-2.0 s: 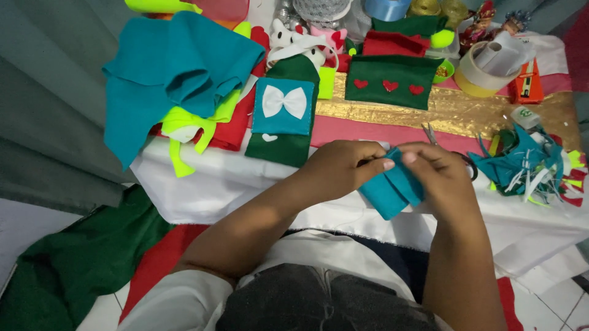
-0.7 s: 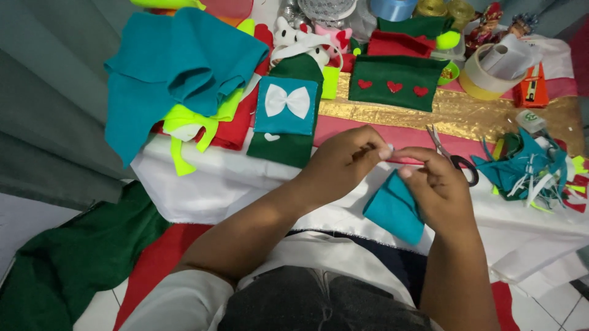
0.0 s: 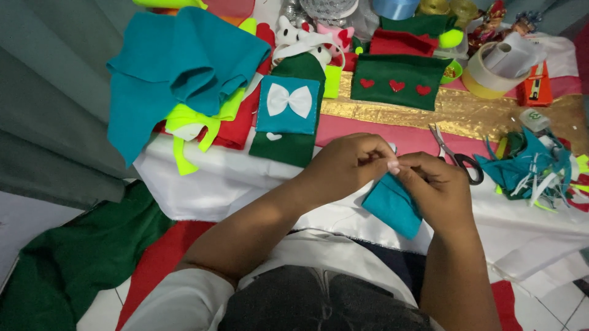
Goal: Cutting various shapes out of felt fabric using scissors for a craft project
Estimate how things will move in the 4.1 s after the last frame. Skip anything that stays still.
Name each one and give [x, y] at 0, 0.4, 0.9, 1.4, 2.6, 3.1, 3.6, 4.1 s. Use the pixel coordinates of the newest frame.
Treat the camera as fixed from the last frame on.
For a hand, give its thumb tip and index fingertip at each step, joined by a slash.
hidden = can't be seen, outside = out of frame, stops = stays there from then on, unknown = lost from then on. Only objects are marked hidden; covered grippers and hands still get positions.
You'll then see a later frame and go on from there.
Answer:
small teal felt strip: [394, 205] [397, 200] [377, 184] [367, 188] [376, 174] [363, 165] [383, 145] [400, 118]
left hand: [389, 165]/[394, 163] [393, 181]/[409, 135] [374, 179]/[398, 135] [372, 187]/[398, 136] [380, 171]/[390, 163] [363, 158]/[380, 149] [368, 157]/[386, 127] [315, 119]/[318, 110]
right hand: [395, 168]/[392, 165] [401, 165]/[402, 160] [569, 169]/[569, 169] [506, 173]/[527, 155] [389, 144]/[404, 125] [391, 167]/[406, 126] [406, 157]/[415, 134] [405, 153]/[422, 114]

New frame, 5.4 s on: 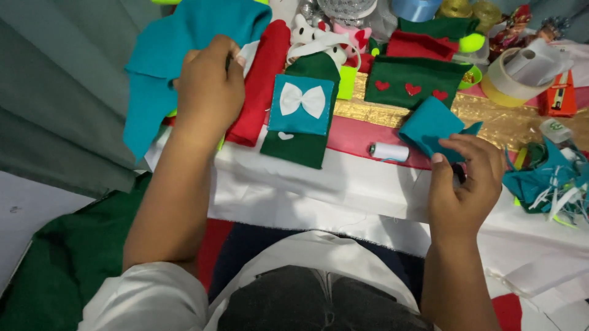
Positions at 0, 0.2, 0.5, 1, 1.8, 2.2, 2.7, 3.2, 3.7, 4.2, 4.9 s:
black-handled scissors: [459, 171] [459, 171] [459, 171] [459, 171] [471, 177] [488, 180] [518, 218] [451, 253] [455, 229] [415, 235] [425, 227]
large white felt sheet: [248, 55] [246, 61] [250, 82] [181, 65] [398, 167] [407, 171] [405, 179] [402, 171] [407, 156] [380, 168] [397, 150]
large folded teal felt sheet: [189, 44] [182, 47] [196, 66] stops
left hand: [237, 61]/[238, 59] [240, 68]/[241, 64] [244, 87]/[250, 82] [129, 68]/[112, 21] [381, 151]/[395, 112] [384, 170]/[398, 146] [364, 173]/[406, 147] [376, 179]/[403, 116] [382, 180]/[402, 120] [383, 166]/[390, 152] [388, 176]/[393, 117]
right hand: [435, 159]/[444, 146] [439, 159]/[446, 145] [476, 172]/[491, 164] [544, 190]/[551, 179] [450, 189]/[478, 169] [482, 198]/[507, 180] [508, 225]/[529, 194] [440, 269]/[440, 238] [437, 242]/[441, 214] [403, 248]/[402, 217] [411, 246]/[412, 216]

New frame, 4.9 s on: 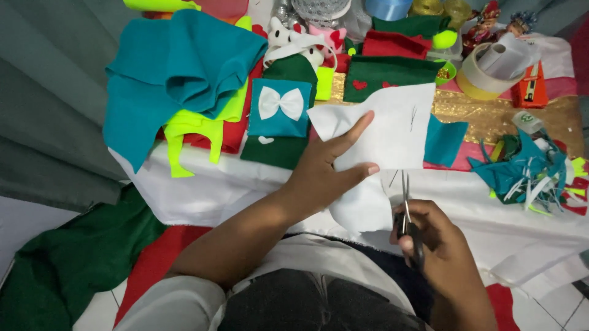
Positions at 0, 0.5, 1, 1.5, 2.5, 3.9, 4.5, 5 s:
black-handled scissors: [408, 221] [403, 206] [402, 203] [399, 205] [395, 203] [402, 191] [456, 232] [459, 208]
large white felt sheet: [377, 147] [379, 148] [377, 147] [376, 148] [375, 148] [378, 161] [376, 157] [378, 167]
left hand: [371, 173]/[372, 116] [371, 176]/[370, 118] [371, 175]/[369, 117] [371, 176]/[369, 117] [371, 177]/[370, 117] [371, 188]/[377, 125] [346, 177]/[375, 122] [350, 184]/[385, 138]
right hand: [398, 240]/[398, 212] [388, 221]/[394, 194] [387, 219]/[393, 191] [385, 221]/[391, 192] [381, 215]/[390, 191] [393, 200]/[403, 175] [452, 262]/[445, 220] [470, 233]/[449, 200]

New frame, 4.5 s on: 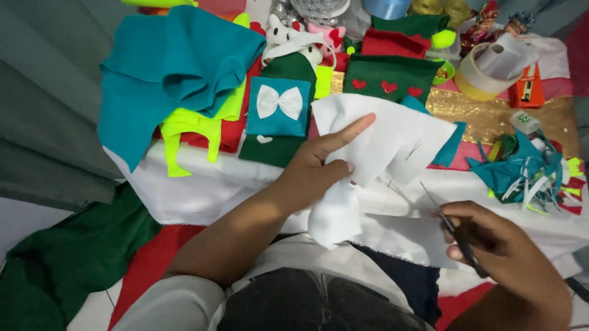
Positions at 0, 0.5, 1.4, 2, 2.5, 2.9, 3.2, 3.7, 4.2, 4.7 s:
black-handled scissors: [451, 228] [454, 205] [442, 201] [443, 203] [439, 200] [432, 195] [449, 202] [467, 172] [441, 159] [475, 153]
large white felt sheet: [373, 154] [373, 165] [365, 161] [360, 163] [360, 161] [362, 160] [357, 156] [304, 130] [296, 118] [196, 24]
small white felt rectangle: hidden hidden hidden hidden hidden hidden hidden [371, 148] [392, 154] [430, 152]
left hand: [343, 174]/[372, 120] [347, 181]/[382, 135] [362, 190]/[376, 124] [362, 188]/[373, 121] [360, 184]/[375, 121] [361, 187]/[378, 126] [359, 181]/[373, 119] [311, 157]/[320, 89] [299, 145]/[311, 89] [176, 29]/outside
right hand: [447, 258]/[440, 216] [465, 229]/[445, 196] [439, 220]/[426, 195] [440, 218]/[427, 199] [442, 219]/[426, 196] [432, 212]/[418, 189] [446, 229]/[439, 192] [418, 184]/[461, 151] [400, 163]/[441, 132] [434, 162]/[476, 130]

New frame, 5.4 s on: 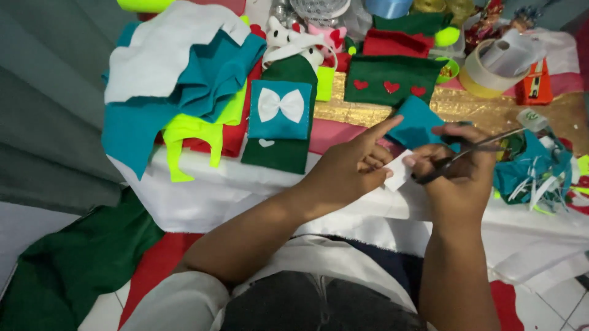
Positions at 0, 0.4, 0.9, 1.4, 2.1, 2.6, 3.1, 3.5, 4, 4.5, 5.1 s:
black-handled scissors: [456, 154] [569, 193] [551, 209] [409, 213] [392, 213] [389, 213] [389, 212] [389, 211] [392, 206] [394, 200] [394, 197]
small white felt rectangle: [399, 170] [399, 174] [382, 158] [377, 153] [381, 158] [380, 157] [380, 158] [380, 158] [382, 162] stops
left hand: [383, 179]/[397, 118] [383, 181]/[401, 137] [379, 166]/[390, 152] [379, 167]/[389, 142] [380, 178]/[394, 131] [380, 180]/[393, 132] [379, 180]/[393, 133] [379, 180]/[393, 132] [381, 185]/[396, 136] stops
right hand: [411, 164]/[452, 130] [565, 171]/[560, 169] [546, 194]/[536, 188] [385, 229]/[398, 211] [368, 227]/[380, 212] [365, 227]/[377, 212] [365, 223]/[377, 210] [364, 224]/[382, 202] [366, 221]/[402, 170] [367, 216]/[404, 157] [367, 212]/[403, 156]

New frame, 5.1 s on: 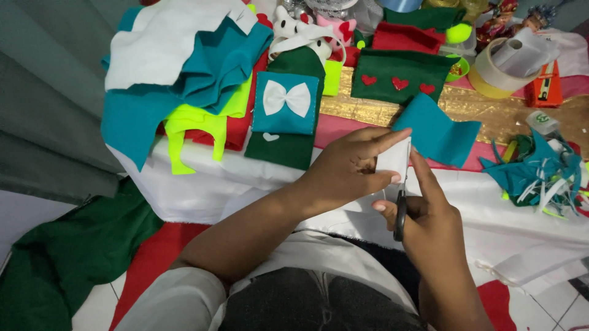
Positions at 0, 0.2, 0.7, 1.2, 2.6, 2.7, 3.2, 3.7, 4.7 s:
black-handled scissors: [402, 194] [403, 192] [457, 197] [566, 216] [402, 212] [402, 212] [400, 210] [402, 205] [550, 214]
small white felt rectangle: [394, 160] [393, 163] [393, 158] [387, 157] [380, 163] [380, 163] [379, 163] [378, 162] [386, 154]
left hand: [393, 184]/[409, 134] [392, 187]/[409, 138] [389, 179]/[408, 127] [388, 175]/[403, 122] [388, 183]/[398, 128] [387, 182]/[399, 128] [387, 184]/[398, 126] [387, 182]/[398, 125] [383, 167]/[399, 147]
right hand: [374, 209]/[413, 152] [376, 207]/[415, 151] [440, 195]/[480, 150] [548, 194]/[547, 199] [378, 226]/[387, 210] [375, 224]/[385, 208] [374, 223]/[411, 161] [373, 223]/[403, 167] [536, 210]/[522, 217]

